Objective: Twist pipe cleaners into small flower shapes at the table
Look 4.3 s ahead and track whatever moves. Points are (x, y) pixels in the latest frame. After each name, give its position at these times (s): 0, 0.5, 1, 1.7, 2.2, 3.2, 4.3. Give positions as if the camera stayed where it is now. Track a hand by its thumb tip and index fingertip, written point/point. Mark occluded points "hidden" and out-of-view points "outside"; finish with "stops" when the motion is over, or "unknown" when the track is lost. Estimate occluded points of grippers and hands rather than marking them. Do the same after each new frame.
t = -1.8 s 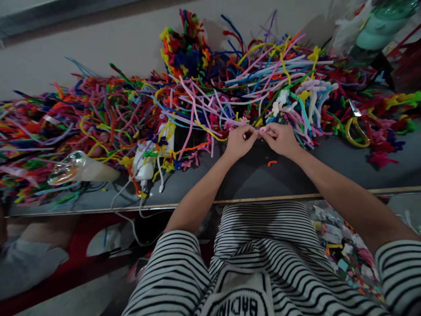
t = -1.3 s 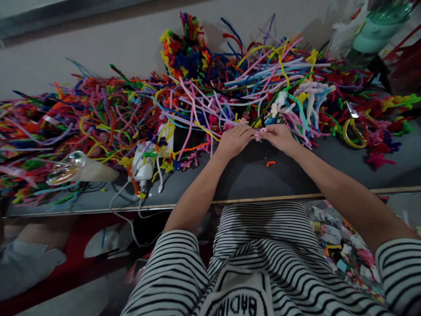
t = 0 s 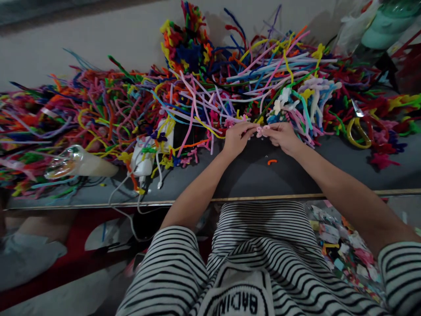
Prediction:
right hand: (257, 129)/(260, 134) (257, 132)/(260, 136) (257, 128)/(259, 135) (256, 134)/(256, 138) (257, 131)/(258, 136) (269, 123)/(262, 124) (265, 134)/(260, 136)

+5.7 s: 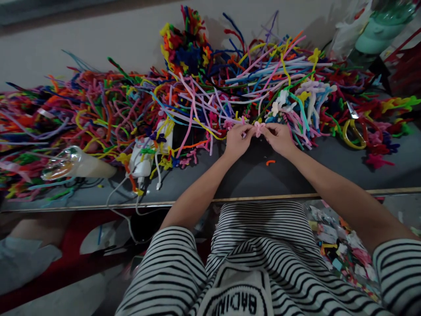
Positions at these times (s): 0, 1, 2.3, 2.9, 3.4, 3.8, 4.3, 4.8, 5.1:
small pink pipe cleaner flower: (259, 128) (260, 136) (258, 132) (260, 133) (262, 135) (261, 136) (262, 137) (260, 133) (261, 134)
left hand: (255, 128)/(256, 131) (250, 133)/(256, 131) (256, 131)/(254, 136) (258, 133)/(258, 133) (255, 134)/(257, 132) (255, 135)/(255, 133) (253, 139)/(256, 141) (257, 129)/(256, 133) (259, 130)/(256, 136)
right hand: (257, 126)/(261, 136) (259, 133)/(263, 141) (257, 136)/(264, 140) (257, 134)/(261, 139) (258, 131)/(263, 139) (258, 131)/(261, 140) (256, 136)/(259, 143) (258, 129)/(259, 137) (257, 131)/(259, 138)

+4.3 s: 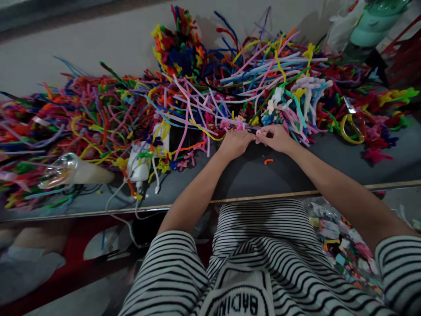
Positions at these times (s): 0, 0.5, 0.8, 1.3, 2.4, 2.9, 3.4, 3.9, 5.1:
small pink pipe cleaner flower: (259, 136) (256, 132) (257, 133) (258, 133) (258, 134) (256, 131) (257, 132) (258, 136) (253, 126)
left hand: (251, 138)/(253, 140) (253, 128)/(253, 132) (255, 129)/(253, 135) (254, 130)/(254, 137) (259, 134)/(257, 132) (255, 130)/(253, 130) (258, 131)/(256, 131) (262, 135)/(262, 134) (246, 115)/(263, 121)
right hand: (253, 135)/(256, 142) (254, 128)/(256, 136) (254, 130)/(256, 137) (252, 131)/(257, 137) (255, 129)/(253, 133) (257, 123)/(258, 130) (255, 124)/(262, 133) (253, 128)/(258, 134) (255, 127)/(257, 135)

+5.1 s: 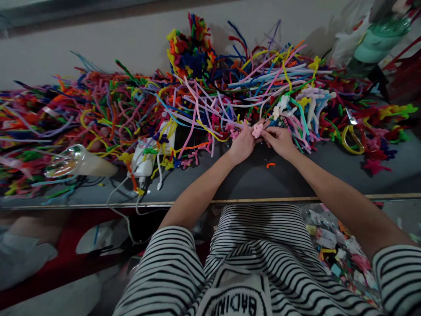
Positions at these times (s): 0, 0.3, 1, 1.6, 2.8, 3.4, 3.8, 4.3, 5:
left hand: (251, 119)/(268, 126) (260, 129)/(258, 135) (259, 129)/(257, 138) (259, 130)/(255, 140) (261, 131)/(262, 136) (261, 136)/(256, 142) (261, 135)/(257, 134) stops
right hand: (260, 131)/(261, 140) (259, 132)/(261, 138) (260, 135)/(257, 138) (262, 134)/(258, 137) (264, 127)/(262, 132) (257, 139)/(261, 139) (255, 140)/(260, 135) (260, 132)/(259, 133) (258, 133)/(259, 133)

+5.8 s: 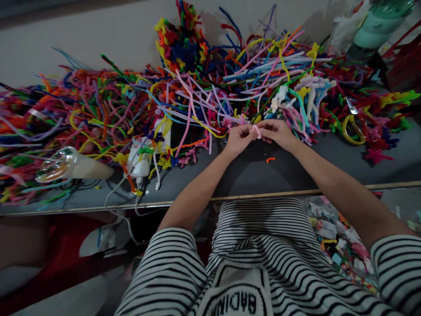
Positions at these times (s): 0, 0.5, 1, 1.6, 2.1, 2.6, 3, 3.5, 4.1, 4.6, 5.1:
left hand: (260, 131)/(257, 134) (255, 126)/(255, 128) (255, 125)/(254, 125) (257, 126)/(257, 131) (258, 128)/(256, 134) (256, 127)/(257, 129) (259, 130)/(259, 134) (263, 135)/(259, 137) (257, 130)/(256, 127) stops
right hand: (256, 131)/(254, 129) (256, 130)/(256, 125) (262, 119)/(263, 123) (257, 125)/(257, 126) (257, 128)/(257, 130) (257, 127)/(257, 128) (257, 133)/(257, 130) (254, 140)/(259, 134) (256, 128)/(258, 129) (257, 131)/(265, 137) (258, 131)/(258, 130)

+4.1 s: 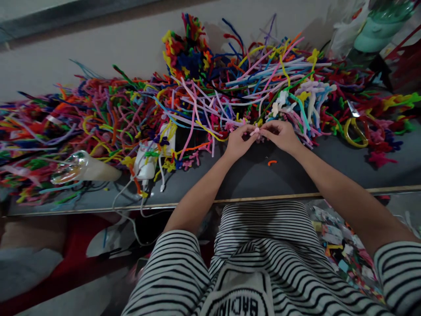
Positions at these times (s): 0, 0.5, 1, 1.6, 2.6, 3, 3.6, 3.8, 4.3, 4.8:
right hand: (258, 132)/(260, 133) (259, 135)/(267, 140) (260, 135)/(259, 134) (258, 134)/(259, 130) (257, 134)/(257, 134) (256, 134)/(259, 134) (259, 130)/(262, 131) (256, 133)/(260, 132) (256, 137)/(256, 135) (257, 133)/(259, 132)

